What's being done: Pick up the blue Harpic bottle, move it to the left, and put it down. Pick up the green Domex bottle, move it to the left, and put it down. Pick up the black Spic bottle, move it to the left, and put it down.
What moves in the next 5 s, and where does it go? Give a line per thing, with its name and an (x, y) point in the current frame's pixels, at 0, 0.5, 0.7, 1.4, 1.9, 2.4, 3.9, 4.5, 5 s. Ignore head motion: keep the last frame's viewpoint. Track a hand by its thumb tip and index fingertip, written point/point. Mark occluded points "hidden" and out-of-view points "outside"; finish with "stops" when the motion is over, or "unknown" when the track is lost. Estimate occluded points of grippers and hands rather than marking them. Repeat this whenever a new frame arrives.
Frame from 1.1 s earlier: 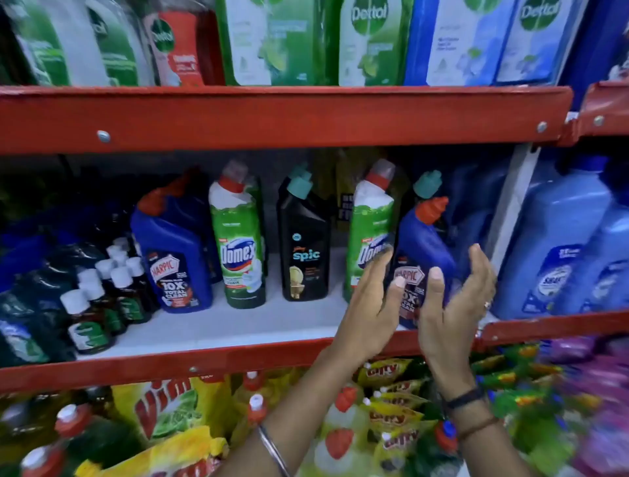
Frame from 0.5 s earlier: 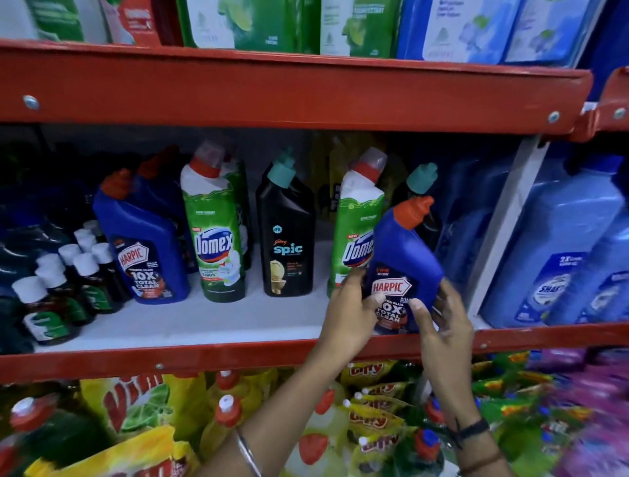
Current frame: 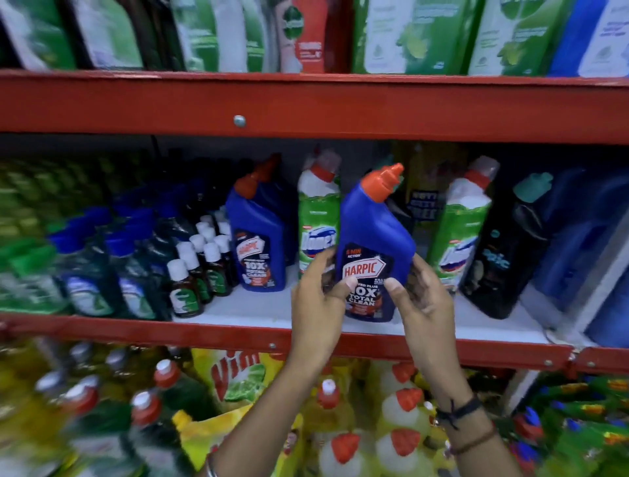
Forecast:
blue Harpic bottle: (374, 248) (256, 258) (249, 259) stops
green Domex bottle: (460, 226) (460, 226) (460, 226) (460, 226) (457, 234) (443, 239) (320, 244) stops
black Spic bottle: (508, 251) (508, 251) (508, 251) (508, 251) (508, 251) (508, 251) (508, 251) (509, 247) (479, 244)
left hand: (352, 277)/(348, 245) (238, 283)/(230, 250) (234, 284)/(224, 252) (356, 289)/(358, 264) (434, 275)/(430, 249) (412, 270)/(403, 239) (367, 289)/(363, 255) (477, 272)/(472, 246) (461, 271)/(450, 228)
right hand: (387, 280)/(397, 249) (269, 280)/(278, 253) (262, 280)/(272, 256) (414, 279)/(416, 268) (456, 277)/(460, 253) (425, 281)/(448, 256) (398, 282)/(401, 262) (495, 275)/(526, 266) (482, 272)/(493, 254)

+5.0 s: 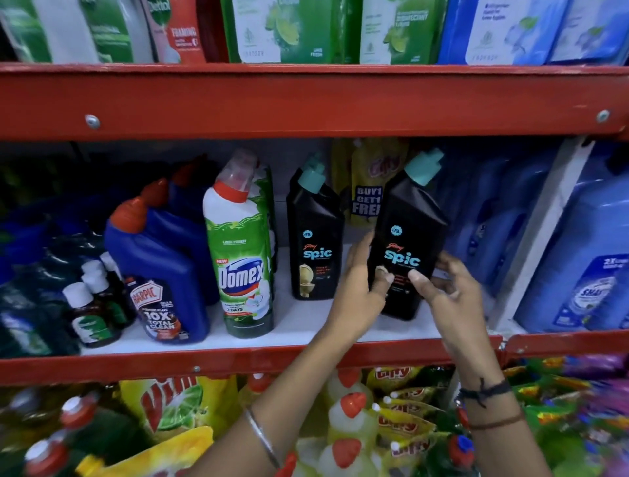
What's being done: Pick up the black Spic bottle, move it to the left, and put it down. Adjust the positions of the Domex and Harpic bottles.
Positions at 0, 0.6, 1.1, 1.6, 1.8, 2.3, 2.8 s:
green Domex bottle: (239, 253) (239, 253) (239, 253) (239, 253) (239, 253) (231, 255) (213, 259)
black Spic bottle: (407, 241) (322, 255) (317, 258) stops
left hand: (389, 270)/(377, 227) (313, 296)/(284, 249) (310, 298)/(284, 256) (286, 303)/(276, 267) (228, 309)/(219, 276) (189, 299)/(210, 263) (125, 330)/(151, 285)
right hand: (411, 270)/(420, 250) (332, 284)/(338, 256) (343, 289)/(343, 260) (336, 295)/(348, 266) (266, 324)/(276, 279) (259, 294)/(258, 268) (222, 320)/(227, 285)

